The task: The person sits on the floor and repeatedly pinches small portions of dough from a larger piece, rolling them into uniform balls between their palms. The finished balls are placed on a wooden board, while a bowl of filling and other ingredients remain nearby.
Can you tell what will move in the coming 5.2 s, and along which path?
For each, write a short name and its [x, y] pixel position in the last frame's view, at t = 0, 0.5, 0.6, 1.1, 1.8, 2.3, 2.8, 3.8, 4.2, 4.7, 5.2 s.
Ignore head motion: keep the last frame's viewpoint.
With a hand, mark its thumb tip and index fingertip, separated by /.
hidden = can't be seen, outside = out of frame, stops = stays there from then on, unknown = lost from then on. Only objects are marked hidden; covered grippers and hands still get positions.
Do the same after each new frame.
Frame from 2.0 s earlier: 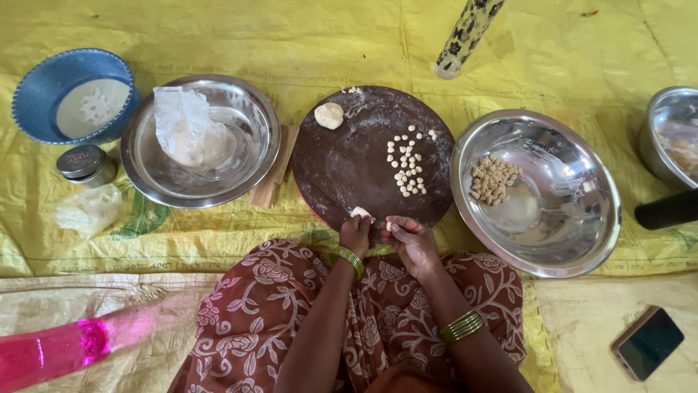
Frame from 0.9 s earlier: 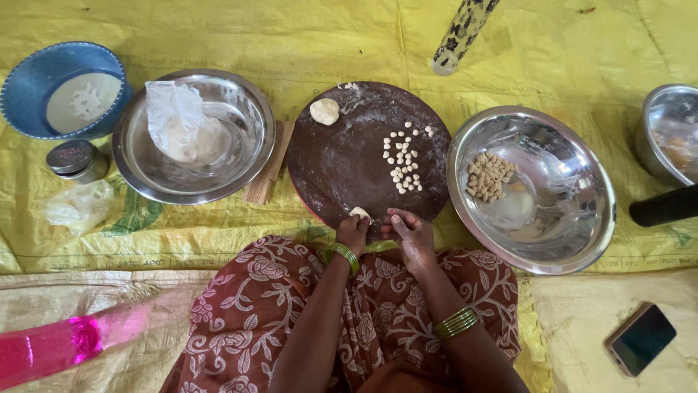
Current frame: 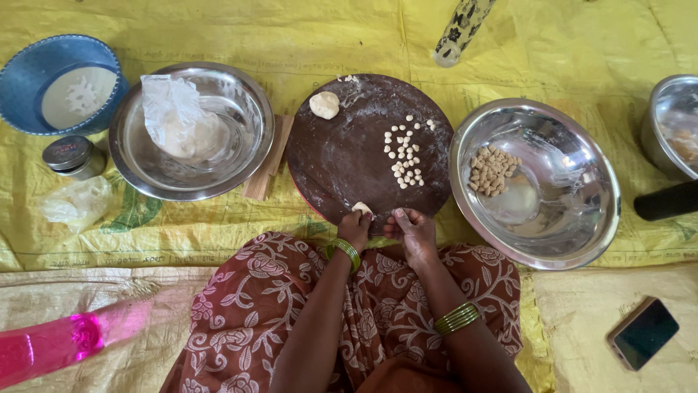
strip of dough: [361, 207] [362, 207] [362, 209] [362, 208] [364, 208] [367, 203] [377, 197] [384, 210] [379, 212] stops
small dough ball: [399, 213] [402, 213] [403, 217] [405, 210] [406, 210] [400, 210] [413, 140] hidden hidden hidden hidden
left hand: [369, 213]/[366, 221] [370, 213]/[367, 220] [370, 213]/[367, 219] [369, 214]/[367, 219] [372, 212]/[368, 221] [376, 209]/[371, 214] [383, 210]/[380, 204] [381, 214]/[388, 224] [379, 212]/[389, 215] [384, 217]/[386, 224] [384, 218]/[381, 218]
right hand: [396, 211]/[392, 213] [402, 210]/[398, 209] [406, 206]/[396, 208] [407, 209]/[403, 204] [406, 208]/[402, 207] [399, 210]/[399, 206] [415, 141]/[416, 134] [392, 220]/[386, 225] stops

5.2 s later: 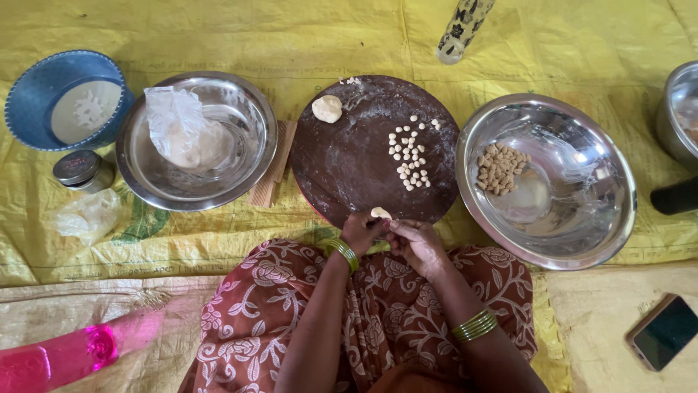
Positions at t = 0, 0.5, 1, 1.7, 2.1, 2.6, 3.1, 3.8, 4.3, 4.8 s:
strip of dough: [381, 214] [376, 210] [359, 207] [359, 208] [358, 208] [358, 207] [359, 206] [361, 207] [365, 207] [369, 202]
small dough ball: hidden hidden [396, 222] [399, 221] [403, 217] [408, 214] [406, 214] [405, 217] [403, 216] [395, 217]
left hand: [388, 222]/[385, 223] [387, 212]/[391, 221] [371, 211]/[374, 219] [370, 212]/[373, 220] [370, 212]/[373, 220] [370, 213]/[371, 223] [371, 212]/[371, 222] [373, 212]/[372, 224] [374, 212]/[371, 217] [379, 208]/[377, 211]
right hand: [394, 225]/[389, 228] [398, 222]/[394, 224] [395, 220]/[395, 214] [399, 219]/[396, 213] [409, 209]/[403, 210] [408, 210]/[404, 211] [408, 210]/[405, 210] [405, 214]/[402, 208] [403, 215]/[403, 208] [399, 216]/[394, 212]

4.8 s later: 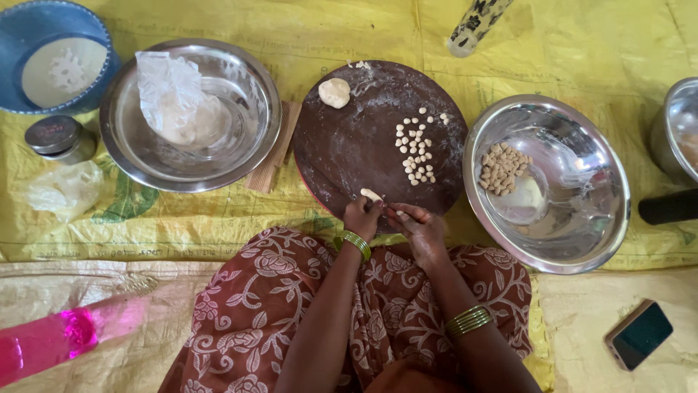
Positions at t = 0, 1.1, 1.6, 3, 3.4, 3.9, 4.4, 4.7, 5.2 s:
strip of dough: [371, 195] [363, 196] [380, 211] [362, 202] stops
small dough ball: [398, 213] hidden [392, 158] stops
small dough ball: hidden hidden hidden [401, 223] [414, 217] [403, 224] [405, 222] stops
left hand: [381, 202]/[377, 205] [377, 199]/[374, 204] [389, 218]/[386, 218] [373, 208]/[376, 217] stops
right hand: [401, 212]/[396, 207] [406, 188]/[402, 187] [402, 218]/[394, 228] [405, 224]/[401, 216] [414, 214]/[406, 220] [404, 221]/[402, 215] stops

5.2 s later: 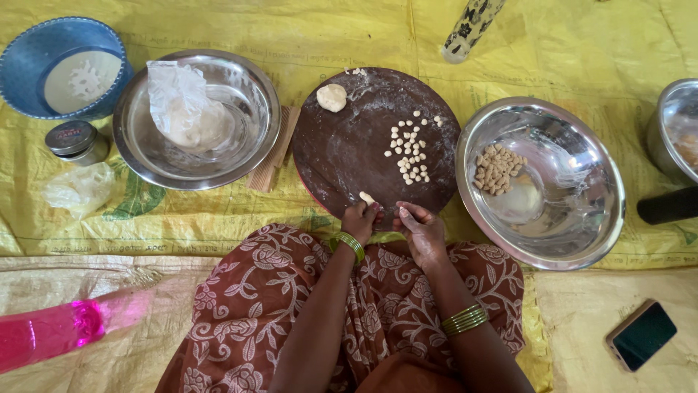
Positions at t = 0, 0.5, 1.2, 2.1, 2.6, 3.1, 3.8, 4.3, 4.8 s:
strip of dough: [366, 198] [366, 198] [372, 201] [367, 196] [388, 207] [390, 210] [370, 200] stops
small dough ball: [402, 212] [404, 215] [394, 221] [393, 178] hidden hidden hidden hidden hidden
left hand: [376, 204]/[379, 211] [376, 202]/[379, 213] [378, 209]/[378, 212] [374, 204]/[371, 210] [390, 217]/[396, 218] [393, 216]/[398, 217] [375, 203]/[378, 209] stops
right hand: [403, 211]/[399, 206] [405, 210]/[399, 207] [393, 219]/[392, 216] [408, 179]/[404, 167] [397, 212]/[391, 219] [396, 217]/[393, 218] [396, 218]/[394, 212] [396, 215]/[393, 212] [397, 212]/[393, 207]

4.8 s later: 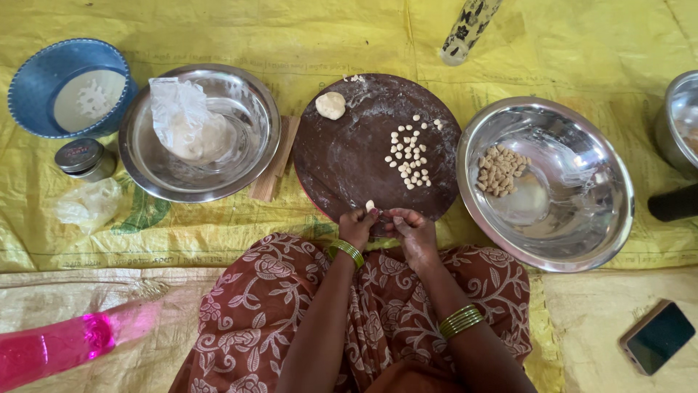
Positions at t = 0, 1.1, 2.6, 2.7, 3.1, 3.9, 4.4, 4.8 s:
strip of dough: [370, 205] [372, 205] [389, 219] [389, 219] [386, 216] [365, 209] stops
small dough ball: [397, 221] [384, 221] [395, 187] stops
left hand: [375, 210]/[377, 216] [377, 209]/[380, 215] [394, 226]/[395, 209] [394, 226]/[395, 211] [389, 221]/[390, 216] [371, 208]/[376, 215] stops
right hand: [396, 216]/[392, 212] [383, 225]/[381, 220] [398, 217]/[393, 223] [398, 219]/[392, 223] [394, 220]/[391, 222] [393, 221]/[390, 215] [394, 219]/[393, 214] [401, 215]/[397, 211]

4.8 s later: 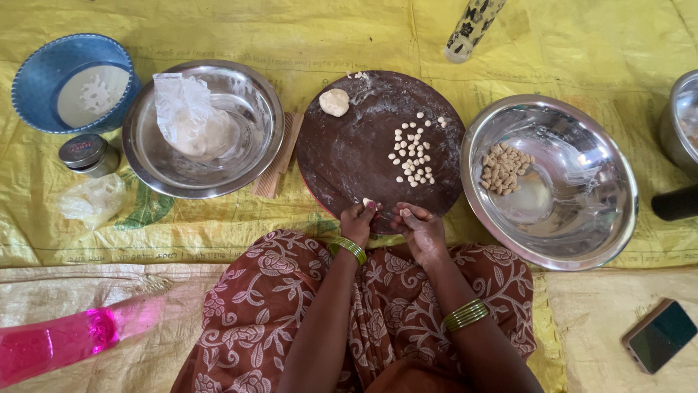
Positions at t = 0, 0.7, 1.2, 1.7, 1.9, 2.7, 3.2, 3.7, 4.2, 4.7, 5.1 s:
strip of dough: [366, 202] [368, 202] [366, 202] [378, 206] [389, 214] [388, 213] [359, 205] hidden hidden hidden hidden
small dough ball: [405, 212] [400, 212] [397, 215] [399, 177] stops
small dough ball: hidden hidden hidden hidden hidden hidden [392, 219] [394, 209] [410, 208] [414, 206] [405, 210]
left hand: [373, 203]/[379, 208] [375, 203]/[380, 208] [372, 202]/[375, 202] [380, 204]/[381, 199] [385, 210]/[388, 207] [389, 212]/[392, 211] [366, 203]/[367, 213] [370, 203]/[372, 201] [373, 203]/[381, 205] [374, 205]/[376, 205] [366, 200]/[372, 196]
right hand: [404, 210]/[400, 206] [405, 210]/[401, 205] [398, 216]/[395, 210] [410, 200]/[410, 187] [394, 212]/[386, 217] [395, 217]/[389, 218] [396, 216]/[393, 219] [399, 213]/[396, 204] [410, 207]/[403, 203] [415, 203]/[406, 210] [405, 209]/[402, 206]

